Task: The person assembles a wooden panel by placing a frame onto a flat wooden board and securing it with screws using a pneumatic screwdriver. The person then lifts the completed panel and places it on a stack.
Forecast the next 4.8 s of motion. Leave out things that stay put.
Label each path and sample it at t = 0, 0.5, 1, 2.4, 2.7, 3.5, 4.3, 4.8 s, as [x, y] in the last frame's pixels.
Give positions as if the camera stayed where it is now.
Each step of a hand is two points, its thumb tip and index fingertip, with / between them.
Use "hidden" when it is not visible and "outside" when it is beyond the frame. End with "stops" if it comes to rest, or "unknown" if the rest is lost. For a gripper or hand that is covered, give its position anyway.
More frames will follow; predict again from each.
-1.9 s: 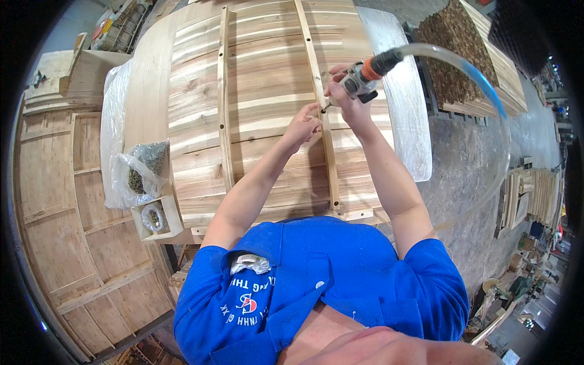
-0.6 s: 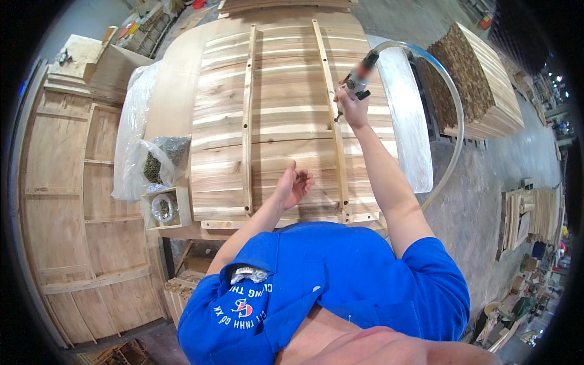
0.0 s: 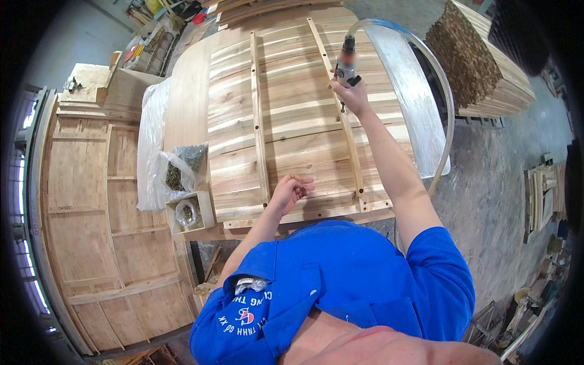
pneumatic screwdriver: [346, 68] [356, 77] [367, 85] [376, 138] [358, 191] [356, 244] [377, 205] [386, 179]
small brass screw: hidden hidden hidden hidden [275, 161] [217, 177] [253, 157] [272, 142]
left hand: [300, 180]/[302, 177] [323, 86]/[319, 83] [341, 92]/[333, 82] [298, 145]/[300, 145] [273, 157]/[280, 159] [190, 204]/[188, 200] [184, 207]/[181, 205] [183, 207]/[181, 207]
right hand: [333, 82]/[335, 81] [338, 86]/[341, 77] [344, 89]/[349, 80] [337, 143]/[342, 112] [320, 204]/[319, 158] [334, 239]/[339, 193] [330, 205]/[340, 165] [343, 185]/[347, 144]

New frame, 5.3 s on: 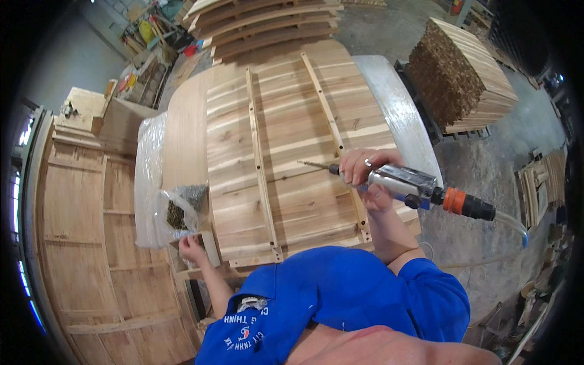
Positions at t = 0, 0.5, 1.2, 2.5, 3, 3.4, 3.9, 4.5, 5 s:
pneumatic screwdriver: [404, 184] [387, 149] [352, 124] [326, 53] [327, 57] [327, 58] [331, 53] [345, 178] [353, 258]
small brass screw: [302, 162] [304, 137] [304, 131] hidden hidden hidden hidden hidden hidden
left hand: [191, 230]/[190, 229] [302, 144]/[305, 141] [307, 139]/[309, 136] [313, 119]/[315, 113] [248, 164]/[250, 159] [182, 210]/[178, 208] [183, 210]/[182, 211] [246, 181]/[249, 180] [257, 202]/[264, 200]
right hand: [371, 191]/[374, 161] [366, 153]/[365, 125] [328, 126]/[334, 107] [315, 61]/[317, 58] [317, 60]/[319, 58] [317, 58]/[319, 55] [318, 58]/[321, 52] [313, 186]/[316, 155] [339, 267]/[331, 230]

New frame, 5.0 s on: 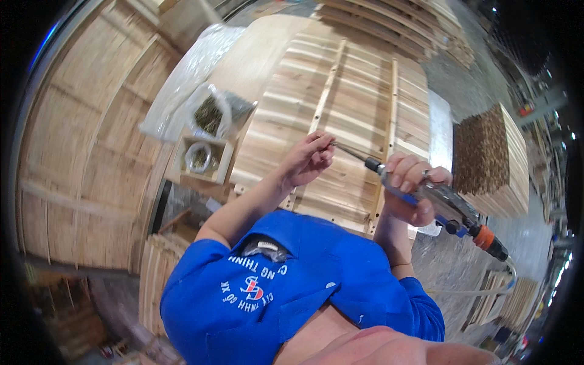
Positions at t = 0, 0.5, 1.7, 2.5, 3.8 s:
pneumatic screwdriver: [442, 203] [416, 208] [469, 248] [481, 225] [435, 45]
small brass screw: [331, 142] [314, 148] [445, 146] [433, 139] hidden
left hand: [324, 136]/[332, 138] [307, 144]/[315, 146] [196, 150]/[194, 149] [355, 130]/[357, 126] [397, 73]/[399, 64]
right hand: [426, 208]/[435, 174] [407, 210]/[414, 174] [450, 232]/[471, 212] [467, 224]/[481, 199] [421, 42]/[421, 39]

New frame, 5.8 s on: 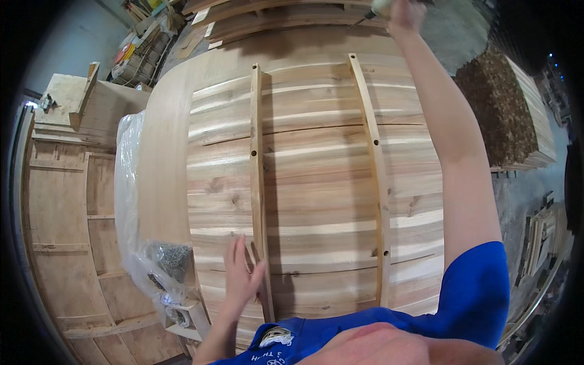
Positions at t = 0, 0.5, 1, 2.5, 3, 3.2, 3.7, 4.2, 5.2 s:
pneumatic screwdriver: [383, 5] [474, 227] [468, 246] stops
left hand: [259, 258]/[242, 234] [272, 281]/[254, 259] [271, 273]/[253, 254] [387, 312]/[388, 299] [391, 318]/[375, 312] [388, 316]/[368, 310] [383, 312]/[366, 315] [491, 223]/[489, 214] [454, 206]/[445, 208]
right hand: outside [485, 227]/[476, 221] [473, 236]/[467, 228] outside/[444, 361] [448, 355]/[447, 350] [461, 342]/[459, 338] [474, 312]/[471, 313] [507, 252]/[504, 253] [494, 152]/[488, 149]

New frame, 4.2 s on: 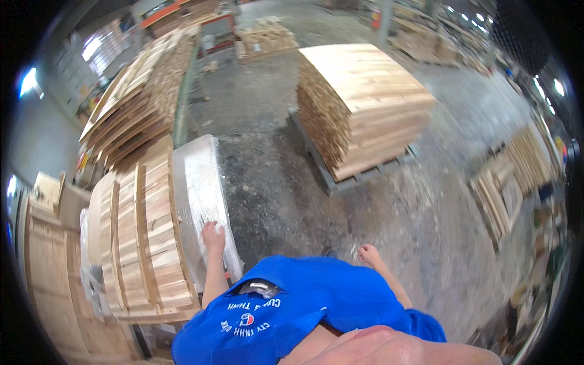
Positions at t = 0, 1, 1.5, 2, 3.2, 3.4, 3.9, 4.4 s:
wooden panel with two rails: [139, 239] [139, 239] [139, 239] [137, 245] [141, 239] [141, 240] [113, 228] [92, 154]
left hand: [222, 226]/[215, 220] [179, 223]/[169, 225] [206, 223]/[203, 225] [228, 210]/[230, 218] [186, 297]/[189, 292] [185, 296]/[188, 292] [80, 244]/[76, 264] [75, 110]/[61, 110]
right hand: [358, 249]/[358, 251] [229, 170]/[230, 171] [163, 190]/[161, 191] [142, 212]/[137, 212] [169, 179]/[154, 188] [171, 185]/[158, 191] [174, 198]/[155, 195] [121, 143]/[104, 126]

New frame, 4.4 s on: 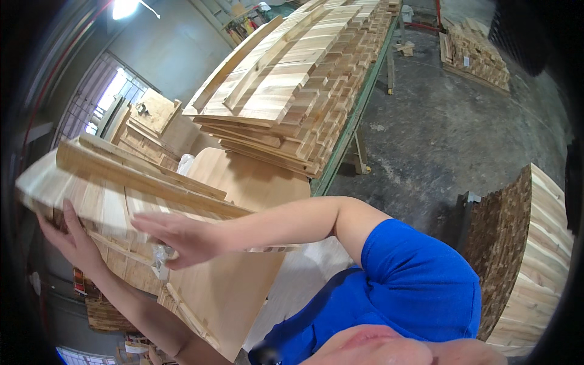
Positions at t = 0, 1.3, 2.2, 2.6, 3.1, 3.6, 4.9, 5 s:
wooden panel with two rails: [146, 196] [154, 177] [155, 174] [151, 179] [178, 165] [201, 135] [233, 70] [239, 64]
left hand: [61, 205]/[42, 203] [274, 242]/[285, 239] [275, 238]/[282, 235] [273, 237]/[280, 236] [254, 240]/[263, 236] [237, 234]/[245, 224] [192, 126]/[191, 128] [195, 119]/[196, 119]
right hand: [171, 264]/[134, 220] [160, 214]/[129, 176] [160, 214]/[128, 176] [191, 222]/[162, 192] [187, 197]/[165, 161] [192, 135]/[189, 106] [325, 22]/[327, 20] [340, 29]/[340, 29]

